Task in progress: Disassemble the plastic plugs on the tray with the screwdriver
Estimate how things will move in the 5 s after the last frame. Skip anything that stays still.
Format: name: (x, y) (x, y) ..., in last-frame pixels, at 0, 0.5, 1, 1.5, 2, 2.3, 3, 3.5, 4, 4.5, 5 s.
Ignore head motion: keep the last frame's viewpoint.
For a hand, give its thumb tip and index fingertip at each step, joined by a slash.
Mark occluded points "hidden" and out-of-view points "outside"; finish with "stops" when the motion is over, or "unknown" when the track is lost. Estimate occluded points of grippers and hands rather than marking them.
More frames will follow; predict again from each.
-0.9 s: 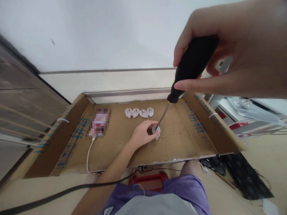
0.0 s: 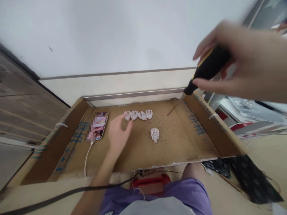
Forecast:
black and yellow screwdriver: (190, 88) (197, 86) (187, 86) (198, 101) (190, 135) (186, 138) stops
clear plastic plug cover: hidden hidden hidden hidden hidden hidden (155, 130) (153, 123) (153, 121) (154, 120) (156, 123)
left hand: (128, 122)/(126, 115) (96, 117)/(86, 109) (161, 135)/(163, 128) (159, 145)/(156, 127) (160, 144)/(155, 120) (157, 142)/(154, 119) (160, 141)/(156, 120) (151, 126)/(151, 122) (151, 125)/(150, 120) stops

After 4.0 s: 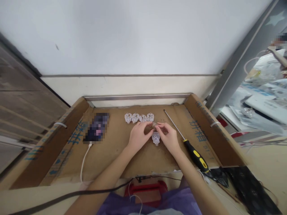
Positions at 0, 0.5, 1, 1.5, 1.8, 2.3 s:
clear plastic plug cover: (155, 126) (157, 125) (158, 127) stops
right hand: (157, 128)/(157, 128) (159, 126)/(159, 126) (162, 126)/(163, 122) (166, 125)/(166, 123) (161, 127)/(162, 123) (163, 125)/(163, 122)

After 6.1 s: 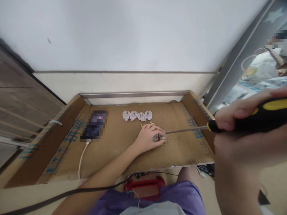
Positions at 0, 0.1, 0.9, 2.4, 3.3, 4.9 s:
black and yellow screwdriver: hidden (220, 128) (219, 126) (204, 107) (200, 102) hidden

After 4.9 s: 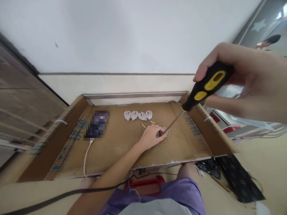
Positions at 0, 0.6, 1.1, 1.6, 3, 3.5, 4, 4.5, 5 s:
black and yellow screwdriver: hidden hidden hidden (191, 101) (190, 98) (198, 99) (184, 123) (179, 132) (180, 131)
white plastic plug body: (161, 134) (161, 134) (161, 133) (161, 133) (161, 134) (160, 134) (156, 132) stops
left hand: (165, 136)/(163, 134) (166, 135)/(163, 135) (166, 135)/(163, 134) (166, 135)/(163, 134) (165, 134)/(163, 135) (164, 133)/(165, 134) (150, 126)/(150, 126) (146, 125)/(147, 124) (147, 129)/(147, 129)

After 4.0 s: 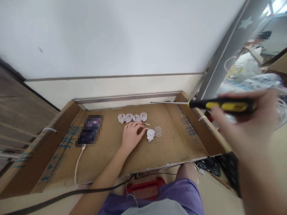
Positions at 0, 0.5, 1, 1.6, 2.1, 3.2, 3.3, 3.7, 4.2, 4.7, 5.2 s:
black and yellow screwdriver: (177, 125) (174, 133) (175, 132) stops
left hand: (145, 129)/(144, 129) (140, 129)/(141, 127) (142, 133)/(141, 133) (142, 131)/(142, 131) (143, 131)/(142, 131) (83, 131)/(77, 125) (86, 134)/(79, 127) (90, 131)/(81, 125) (84, 133)/(81, 126) (82, 135)/(77, 126) (87, 132)/(80, 126)

